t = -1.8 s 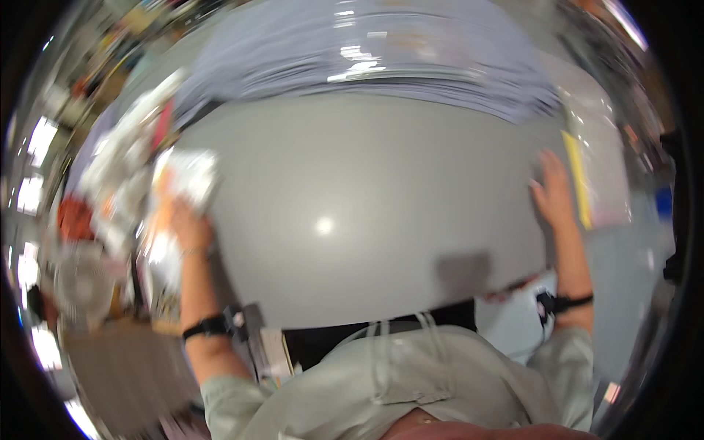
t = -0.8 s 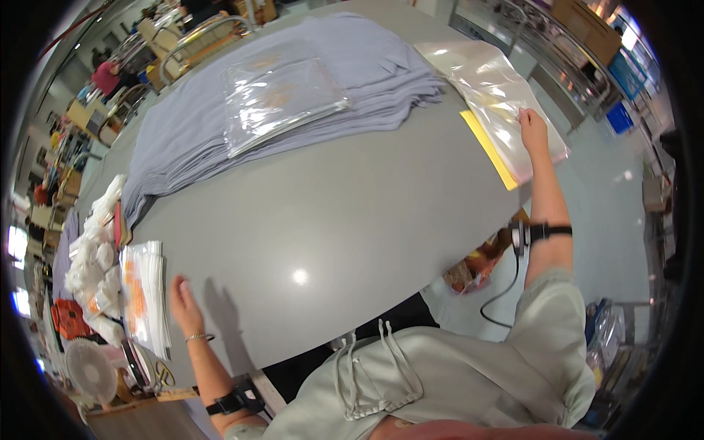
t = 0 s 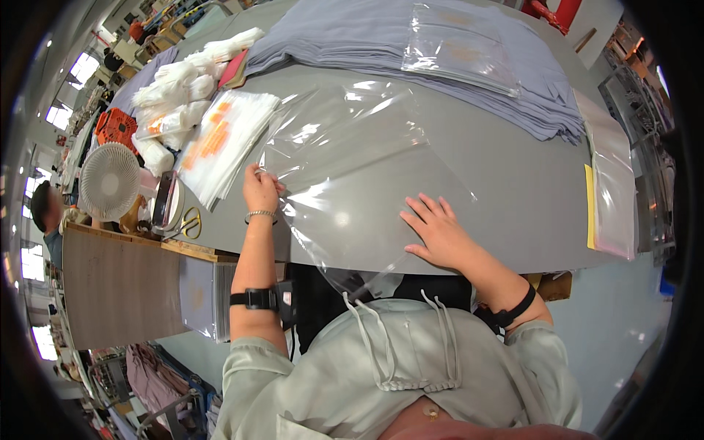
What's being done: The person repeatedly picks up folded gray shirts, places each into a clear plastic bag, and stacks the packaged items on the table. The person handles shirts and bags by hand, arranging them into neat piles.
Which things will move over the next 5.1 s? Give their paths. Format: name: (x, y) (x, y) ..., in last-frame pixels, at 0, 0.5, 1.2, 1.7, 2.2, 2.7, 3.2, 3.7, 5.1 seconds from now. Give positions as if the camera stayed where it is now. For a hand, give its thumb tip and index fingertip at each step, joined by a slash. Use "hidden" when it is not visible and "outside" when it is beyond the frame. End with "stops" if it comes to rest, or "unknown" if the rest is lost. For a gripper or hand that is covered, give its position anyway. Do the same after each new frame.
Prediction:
large clear plastic bag: (363, 181) (370, 182) (349, 191) (343, 200) stops
stack of bagged gray shirts: hidden hidden hidden (222, 286) (219, 289) (196, 295) (159, 272) (240, 179) (364, 199)
left hand: (267, 173)/(264, 162) (305, 143)/(299, 118) (197, 228)/(194, 222) (211, 328)/(220, 331) (201, 322)/(208, 321) (174, 323)/(178, 315) (112, 335)/(109, 306) (125, 244)/(138, 206) (287, 228)/(285, 236)
right hand: (409, 245)/(407, 215) (427, 245)/(429, 203) (425, 200)/(426, 159) (415, 172)/(402, 144) (440, 186)/(434, 159) (393, 213)/(379, 185) (264, 253)/(265, 254) (358, 181)/(337, 175) (439, 194)/(438, 191)

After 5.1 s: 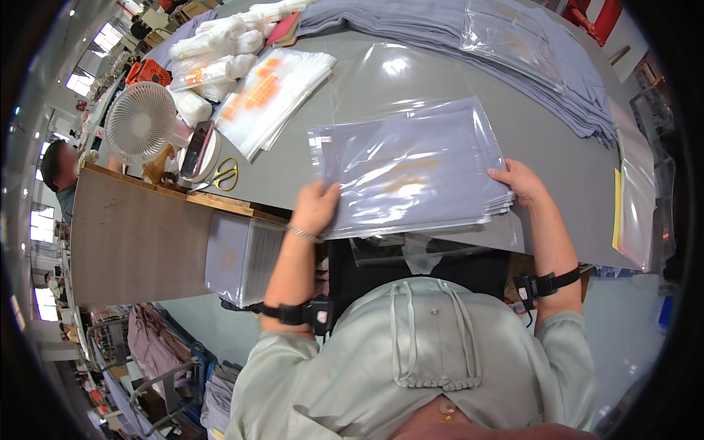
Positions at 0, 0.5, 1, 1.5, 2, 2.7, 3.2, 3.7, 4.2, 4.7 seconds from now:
large clear plastic bag: (401, 82) (401, 82) (401, 82) (401, 82) (433, 147) (425, 111) (425, 111) (425, 111) (431, 122) (429, 113)
stack of bagged gray shirts: (409, 170) (441, 168) (462, 161) (432, 171) (534, 219) (511, 198) (505, 201) (515, 216) (530, 232) (508, 186)
single bagged gray shirt: (405, 165) (196, 262) (236, 257) (225, 256) stops
left hand: (334, 187)/(330, 195) (171, 283)/(170, 278) (222, 290)/(222, 294) (261, 198)/(260, 183) (406, 128)/(398, 102) (493, 162)/(489, 169) (483, 173)/(482, 154) (483, 164)/(483, 144) (476, 175)/(475, 167) (450, 176)/(455, 142)
right hand: (488, 171)/(485, 169) (499, 171)/(494, 165) (509, 170)/(507, 165) (487, 163)/(488, 167) (577, 207)/(577, 195) (560, 220)/(561, 217) (536, 184)/(523, 155) (541, 198)/(536, 187) (562, 232)/(558, 224) (543, 180)/(535, 182)

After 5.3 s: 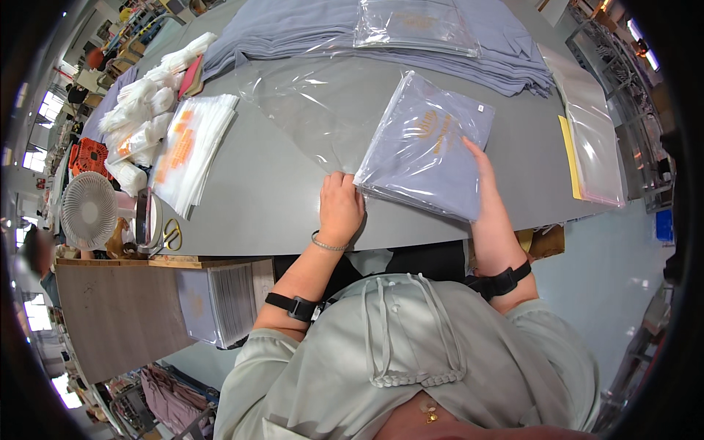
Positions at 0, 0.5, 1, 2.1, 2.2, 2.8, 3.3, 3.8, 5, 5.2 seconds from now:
large clear plastic bag: (324, 115) (326, 113) (330, 112) (306, 122) (299, 130) (310, 128) (346, 179) (330, 164) (357, 162) (355, 164)
stack of bagged gray shirts: (427, 148) (421, 152) (419, 150) (403, 162) (421, 143) (360, 151) (310, 125) (289, 115) (318, 106) (317, 105)
left hand: (354, 189)/(353, 182) (343, 187)/(349, 176) (348, 189)/(351, 177) (400, 143)/(392, 145) (403, 106)/(395, 100) (404, 224)/(389, 195) (418, 291)/(420, 262) (397, 275)/(399, 249) (392, 269)/(394, 244) (392, 271)/(395, 245)
right hand: (462, 139)/(448, 145) (455, 150)/(453, 150) (453, 149)/(450, 149) (423, 155)/(420, 150) (414, 159)/(413, 151) (393, 152)/(382, 151) (332, 127)/(328, 126) (306, 114)/(303, 117) (304, 164)/(327, 160) (315, 165)/(295, 155)

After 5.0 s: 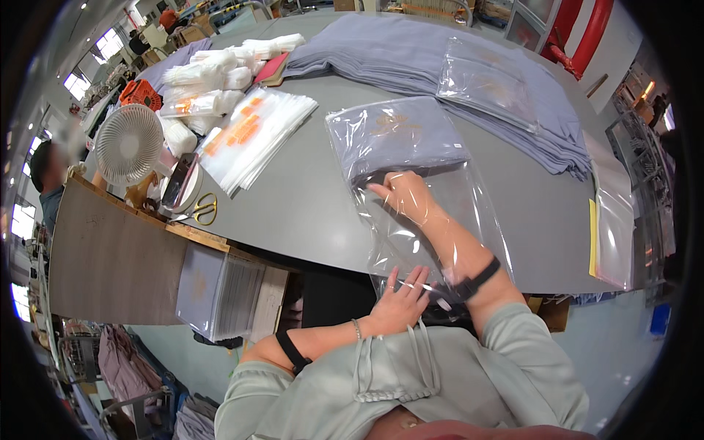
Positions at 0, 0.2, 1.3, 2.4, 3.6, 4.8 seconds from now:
stack of bagged gray shirts: (398, 137) (398, 136) (382, 131) stops
stack of bagged gray shirts: hidden hidden (208, 289) (213, 288) (149, 300) (345, 350)
left hand: (420, 307)/(428, 285) (419, 309)/(429, 285) (187, 313)/(191, 311) (195, 318)/(200, 318) (168, 338)/(163, 325) (265, 376)/(254, 363)
right hand: (369, 186)/(388, 190) (378, 190)/(363, 174) (460, 262)/(450, 241) (458, 323)/(449, 301) (296, 324)/(259, 269) (433, 325)/(443, 332)

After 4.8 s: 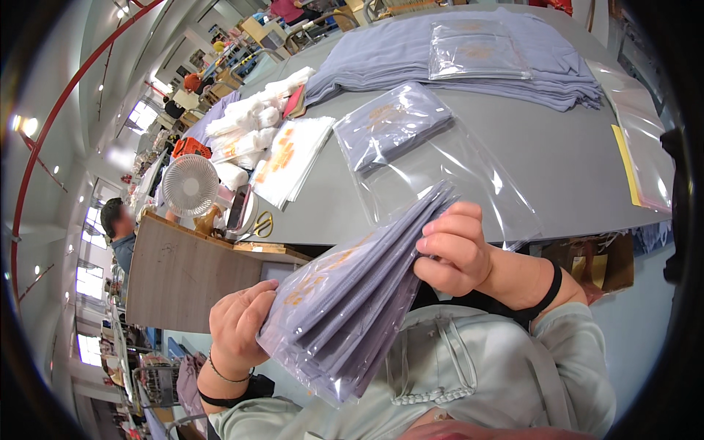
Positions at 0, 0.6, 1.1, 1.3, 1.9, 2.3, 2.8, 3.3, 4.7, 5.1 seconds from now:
large clear plastic bag: (429, 159) (429, 159) (429, 178) (433, 169) (419, 164) (417, 164) (418, 161) (420, 156) stops
stack of bagged gray shirts: (393, 125) (393, 125) (387, 119) (380, 114) (379, 124) stops
stack of bagged gray shirts: (352, 291) (429, 213) (569, 225) (564, 219) (510, 255) (490, 262) (511, 207) (506, 210) (505, 214) (503, 219)
left hand: (284, 311)/(272, 293) (380, 161)/(386, 132) (401, 148)/(392, 128) (401, 132)/(391, 113) (450, 187)/(446, 186) (453, 177)/(452, 168) (432, 236)/(424, 213) (424, 228)/(430, 221) (438, 246)/(445, 251) (437, 251)/(446, 258)
right hand: (417, 256)/(414, 253) (492, 232)/(487, 212) (593, 238)/(586, 231) (589, 232)/(583, 224) (540, 261)/(536, 251) (523, 263)/(514, 260) (541, 205)/(524, 203) (533, 217)/(530, 213) (538, 215)/(527, 213) (537, 226)/(523, 224)

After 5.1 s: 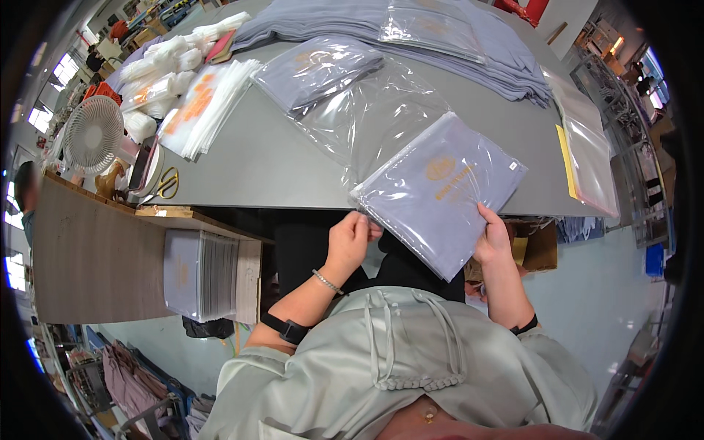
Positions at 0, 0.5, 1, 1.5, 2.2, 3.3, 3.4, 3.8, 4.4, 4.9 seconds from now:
large clear plastic bag: (363, 115) (361, 114) (358, 122) (358, 124) (368, 132) (360, 125) (361, 125) (354, 126) (361, 137) (359, 136)
stack of bagged gray shirts: (440, 190) (437, 191) (426, 182) (456, 208) (434, 210) (363, 130) (366, 136) (364, 124) stops
left hand: (370, 218)/(378, 226) (365, 212)/(376, 219) (400, 263)/(398, 268) (446, 155)/(446, 145) (426, 251)/(432, 233) (421, 254)/(425, 229) (420, 255)/(424, 230) (404, 284)/(423, 262) (386, 175)/(399, 147) (378, 172)/(392, 145)
right hand: (478, 200)/(461, 197) (473, 200)/(457, 194) (454, 194)/(436, 190) (431, 228)/(425, 214) (461, 211)/(443, 204) (385, 139)/(371, 136) (385, 143)/(372, 141) (406, 161)/(405, 164) (446, 212)/(448, 207) (466, 240)/(467, 237)

